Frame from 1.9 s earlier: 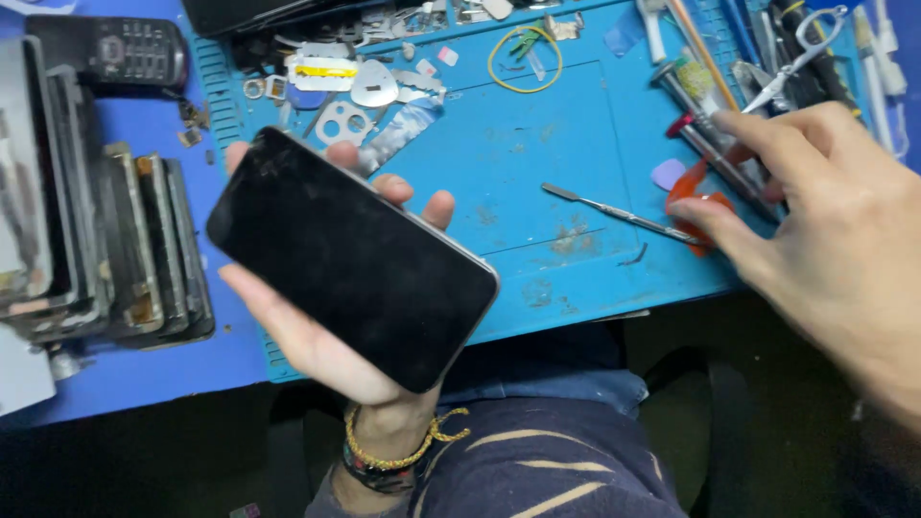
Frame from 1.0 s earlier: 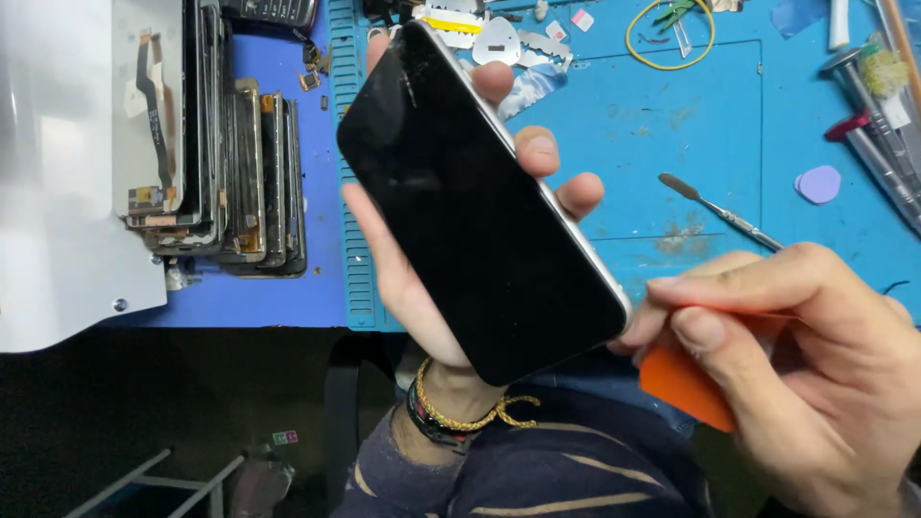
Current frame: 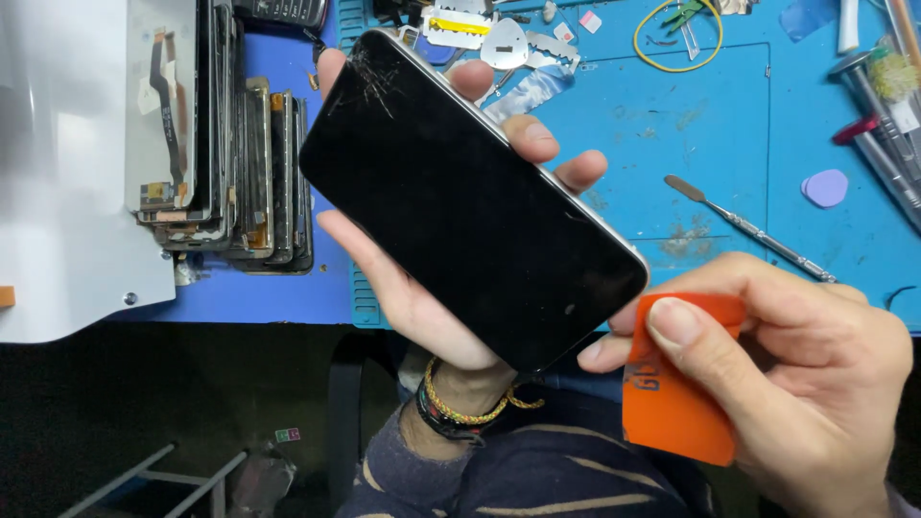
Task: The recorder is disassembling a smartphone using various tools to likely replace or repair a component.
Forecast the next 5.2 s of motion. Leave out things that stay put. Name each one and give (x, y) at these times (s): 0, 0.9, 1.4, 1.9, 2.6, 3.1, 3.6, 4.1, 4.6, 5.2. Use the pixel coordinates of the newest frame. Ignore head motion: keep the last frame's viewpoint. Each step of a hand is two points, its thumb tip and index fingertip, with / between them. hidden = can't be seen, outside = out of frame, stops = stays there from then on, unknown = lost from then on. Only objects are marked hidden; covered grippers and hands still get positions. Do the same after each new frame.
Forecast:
black smartphone with cracked screen: (472, 201) (439, 275) (472, 275) (459, 278) (481, 299) (471, 277) (463, 282) (464, 270) (484, 243) (492, 253)
orange plastic pry card: (682, 377) (720, 340) (700, 273) (686, 285) (716, 261) (715, 268) (702, 282) (701, 279) (704, 258) (715, 260)
left hand: (309, 217)/(364, 103) (174, 185)/(495, 140) (299, 381)/(274, 160) (303, 395)/(272, 191) (339, 332)/(414, 187) (301, 347)/(336, 175) (302, 397)/(268, 185) (304, 382)/(268, 170) (316, 316)/(355, 55) (332, 299)/(386, 62)
right hand: (666, 305)/(644, 315) (684, 277)/(665, 290) (656, 247)/(644, 256) (645, 250)/(629, 265) (672, 236)/(652, 251) (666, 243)/(646, 257) (659, 250)/(645, 264) (656, 246)/(642, 264) (654, 254)/(643, 269) (659, 264)/(655, 261)

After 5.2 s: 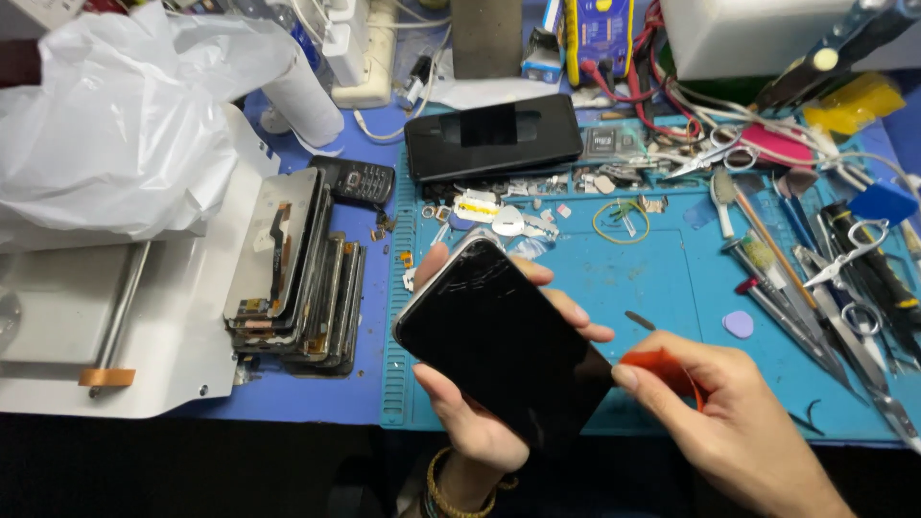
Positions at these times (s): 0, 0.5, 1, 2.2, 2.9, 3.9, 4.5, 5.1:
black smartphone with cracked screen: (504, 345) (506, 311) (521, 304) (527, 331) (537, 334) (554, 333) (546, 334) (532, 337)
orange plastic pry card: (665, 377) (676, 368) (672, 383) (625, 364) (623, 322) (617, 270) (605, 275) (609, 311)
left hand: (408, 366)/(444, 238) (411, 348)/(436, 252) (427, 295)/(481, 230) (429, 301)/(495, 222) (455, 296)/(529, 242) (479, 290)/(550, 264) (472, 280)/(518, 216) (446, 291)/(488, 225)
right hand: (625, 380)/(623, 380) (638, 359)/(632, 354) (634, 369)/(634, 361) (602, 345)/(604, 329) (594, 297)/(602, 293) (588, 248)/(596, 248) (576, 258)/(588, 256) (579, 303)/(592, 297)

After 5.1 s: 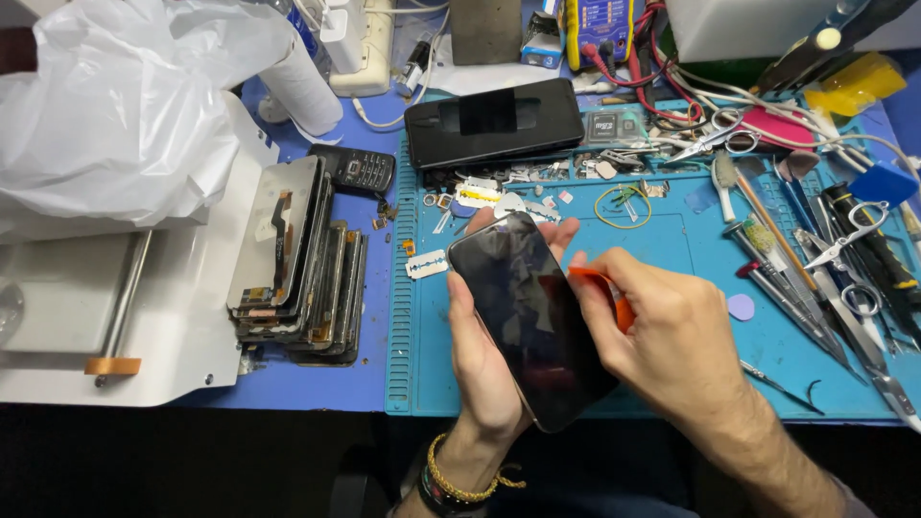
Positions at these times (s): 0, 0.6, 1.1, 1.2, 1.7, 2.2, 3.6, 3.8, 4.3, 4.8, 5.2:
black smartphone with cracked screen: (532, 319) (497, 298) (501, 304) (507, 303) (519, 312) (525, 298) (540, 304) (538, 303) (544, 304) (527, 299) (532, 303)
orange plastic pry card: (609, 294) (635, 340) (751, 310) (750, 300) (741, 287) stops
left hand: (447, 273)/(489, 207) (414, 267)/(466, 222) (412, 275)/(439, 224) (428, 271)/(445, 223) (432, 265)/(467, 231) (481, 257)/(465, 232) (532, 283)/(469, 226) (539, 289)/(468, 224) (540, 289)/(472, 231) (541, 295)/(456, 241) (592, 323)/(450, 242)
right hand: (579, 286)/(592, 280) (605, 326)/(618, 325) (718, 330)/(755, 284) (717, 343)/(739, 320) (625, 348)/(625, 341) (650, 318)/(635, 307) (669, 315)/(654, 306) (684, 330)/(646, 309) (688, 337)/(662, 308) (658, 320)/(659, 298) (632, 353)/(612, 292)

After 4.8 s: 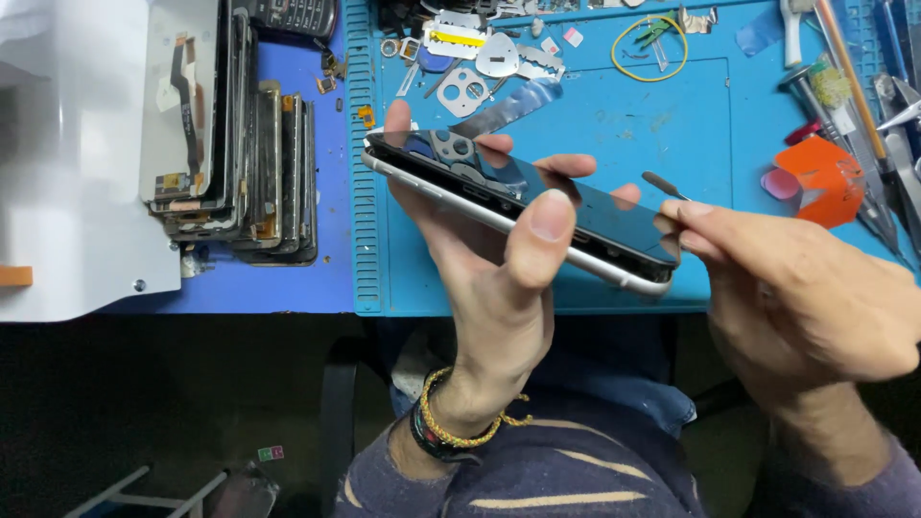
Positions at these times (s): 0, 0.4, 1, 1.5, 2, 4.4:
black smartphone with cracked screen: (525, 206) (532, 211) (535, 211) (531, 222) (541, 226) (543, 173)
metal spudger: (669, 189) (669, 189) (669, 189) hidden hidden (842, 273)
left hand: (546, 205)/(424, 121) (616, 242)/(414, 124) (621, 250)/(408, 120) (616, 292)/(382, 129) (621, 313)/(372, 113) (421, 114)/(562, 97)
right hand: (703, 229)/(711, 200) (661, 273)/(642, 191) (667, 265)/(655, 189) (654, 303)/(651, 194) (649, 310)/(662, 188) (857, 257)/(775, 250)

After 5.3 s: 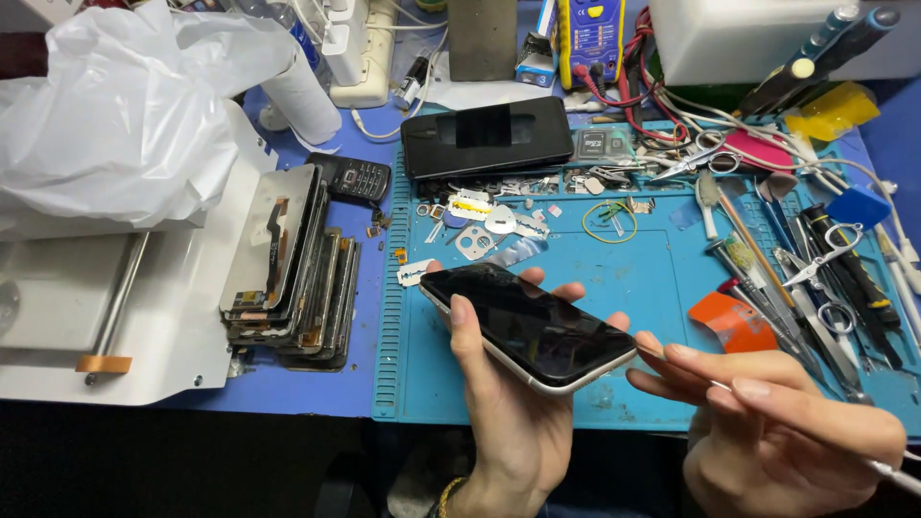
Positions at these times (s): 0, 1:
metal spudger: (784, 417) (713, 401)
left hand: (451, 300)/(538, 276) (446, 296)/(493, 260)
right hand: (749, 412)/(747, 371) (713, 398)/(705, 376)

